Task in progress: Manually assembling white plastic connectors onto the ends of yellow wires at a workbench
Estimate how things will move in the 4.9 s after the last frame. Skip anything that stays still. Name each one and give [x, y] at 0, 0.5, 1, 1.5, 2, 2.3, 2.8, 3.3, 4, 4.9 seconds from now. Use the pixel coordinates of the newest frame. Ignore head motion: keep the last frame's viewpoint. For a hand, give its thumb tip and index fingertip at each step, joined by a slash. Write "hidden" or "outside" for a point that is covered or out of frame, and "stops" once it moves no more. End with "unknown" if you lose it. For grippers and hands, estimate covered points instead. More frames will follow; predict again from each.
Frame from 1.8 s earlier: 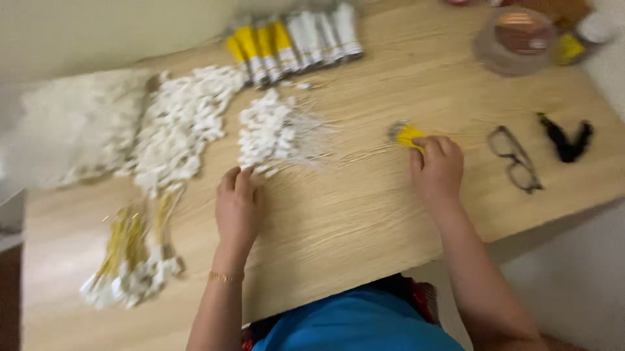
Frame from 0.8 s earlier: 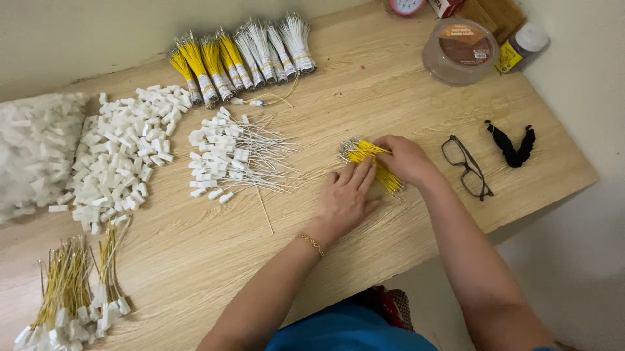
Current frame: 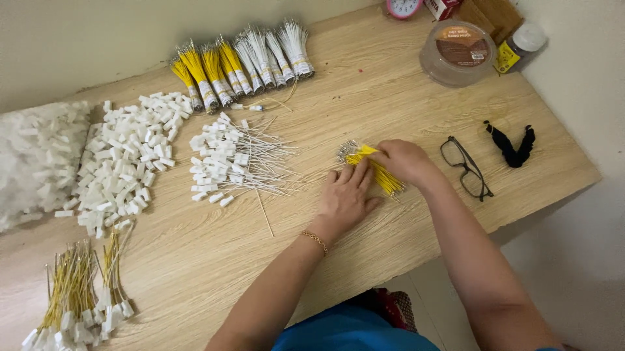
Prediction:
small bunch of yellow wires: [365, 150] [373, 130] [333, 178] [292, 228] [293, 223] [288, 225] [288, 227] [301, 226] [273, 218] [242, 249]
white connector with wire lead: hidden hidden hidden hidden hidden [210, 196] [213, 234] [220, 242] stops
white connector with wire lead: hidden hidden hidden hidden hidden hidden hidden [206, 185] [186, 191] [211, 257]
left hand: [378, 203]/[373, 169] [376, 202]/[373, 169] [287, 219]/[295, 195] [204, 205]/[196, 193] [210, 194]/[207, 192] [214, 201]/[210, 192] [205, 237]/[204, 220] [213, 197]/[209, 187] [191, 195]/[186, 189] [200, 263]/[203, 245]
right hand: [371, 159]/[377, 159] [377, 134]/[373, 143] [299, 242]/[294, 239] [286, 234]/[284, 236] [284, 225]/[292, 239] [278, 228]/[286, 240] [279, 237]/[286, 242] [287, 232]/[292, 237] [259, 222]/[264, 232] [225, 258]/[229, 251]

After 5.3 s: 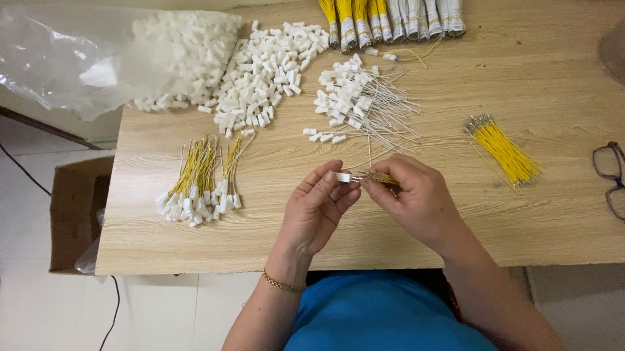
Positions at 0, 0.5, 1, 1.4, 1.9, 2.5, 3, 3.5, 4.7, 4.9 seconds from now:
small bunch of yellow wires: [382, 177] [380, 176] [371, 192] [410, 144] [398, 153] [385, 175] [383, 179] [383, 176] [377, 183] [376, 183]
white connector with wire lead: [333, 171] [333, 171] [333, 171] [333, 171] [332, 172] [342, 178] [353, 178] [352, 177] [349, 184] [349, 185]
white connector with wire lead: [343, 177] [350, 180] [355, 191] [339, 198] hidden hidden hidden hidden hidden hidden
left hand: [331, 177]/[340, 165] [341, 179]/[346, 169] [347, 190]/[350, 184] [339, 197]/[338, 193] [335, 176]/[325, 161] [349, 181]/[347, 171] [354, 181]/[355, 175] [349, 178]/[353, 173] [339, 174]/[350, 180] [340, 174]/[348, 180]
right hand: [364, 181]/[368, 176] [368, 182]/[370, 177] [363, 196]/[366, 189] [402, 148]/[402, 158] [395, 161]/[397, 157] [367, 183]/[372, 181] [363, 186]/[363, 179] [371, 183]/[371, 180] [364, 189]/[366, 185] [364, 188]/[363, 184]

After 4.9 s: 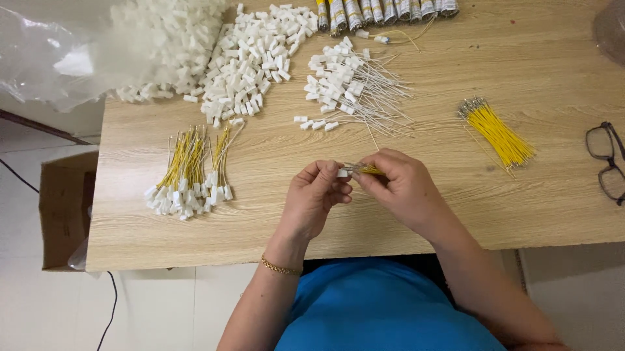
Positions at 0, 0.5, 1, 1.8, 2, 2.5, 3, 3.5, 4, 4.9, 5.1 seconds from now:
small bunch of yellow wires: [369, 170] [366, 169] [361, 174] [417, 132] [400, 141] [390, 151] [375, 160] [376, 167] [375, 167] [404, 140] [440, 119]
white connector with wire lead: [343, 173] [346, 173] [343, 175] [326, 162] stops
white connector with wire lead: [300, 119] [300, 119] [300, 119] [300, 119] [302, 117] [293, 122] [339, 166] [338, 167] [343, 171] [345, 163] hidden
left hand: [332, 162]/[341, 168] [338, 162]/[341, 172] [336, 165]/[338, 175] [306, 139]/[300, 128] [298, 126]/[302, 111] [297, 127]/[296, 117] [333, 171]/[335, 160] [328, 164]/[334, 156] [331, 168]/[336, 162] [345, 165]/[346, 160] [337, 174]/[338, 169]
right hand: [357, 175]/[356, 171] [359, 174]/[361, 170] [355, 176]/[355, 175] [407, 132]/[409, 125] [388, 142]/[388, 141] [371, 154]/[372, 153] [361, 164]/[362, 159] [363, 172]/[367, 169] [362, 176]/[360, 173] [401, 139]/[394, 148] [431, 120]/[423, 120]

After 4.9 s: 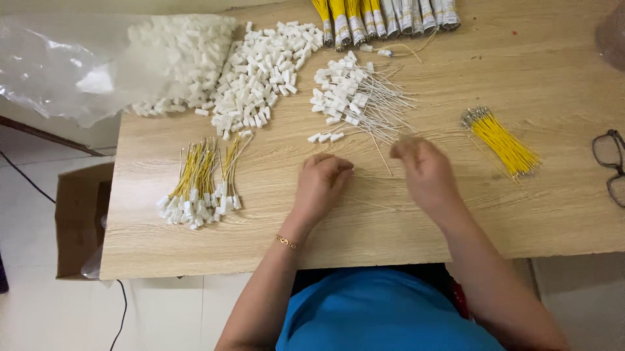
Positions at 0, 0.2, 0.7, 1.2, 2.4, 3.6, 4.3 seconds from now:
small bunch of yellow wires: [407, 148] [442, 127] [419, 146] [403, 145] [402, 146] [385, 165] [387, 167]
white connector with wire lead: [336, 137] [336, 137] [338, 134] [340, 144] [355, 167] stops
left hand: [350, 173]/[351, 167] [342, 181]/[343, 177] [339, 144]/[336, 132] [337, 150]/[334, 142] [354, 162]/[357, 160] [342, 161]/[349, 152] [339, 161]/[348, 161]
right hand: [404, 147]/[398, 156] [433, 128]/[426, 128] [403, 147]/[405, 142] [393, 146]/[388, 154] [388, 148]/[383, 154] [370, 168]/[371, 164] [369, 172]/[377, 169]

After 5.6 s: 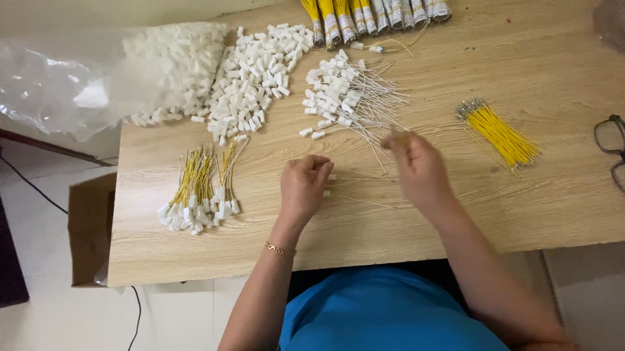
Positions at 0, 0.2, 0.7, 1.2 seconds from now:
small bunch of yellow wires: [398, 137] [422, 128] [382, 161] [387, 163]
white connector with wire lead: [306, 132] [306, 132] [310, 137] [314, 143]
left hand: [334, 163]/[330, 160] [329, 166]/[325, 162] [324, 143]/[320, 133] [317, 145]/[318, 134]
right hand: [392, 140]/[384, 148] [415, 130]/[405, 129] [369, 165]/[371, 168] [371, 171]/[370, 170]

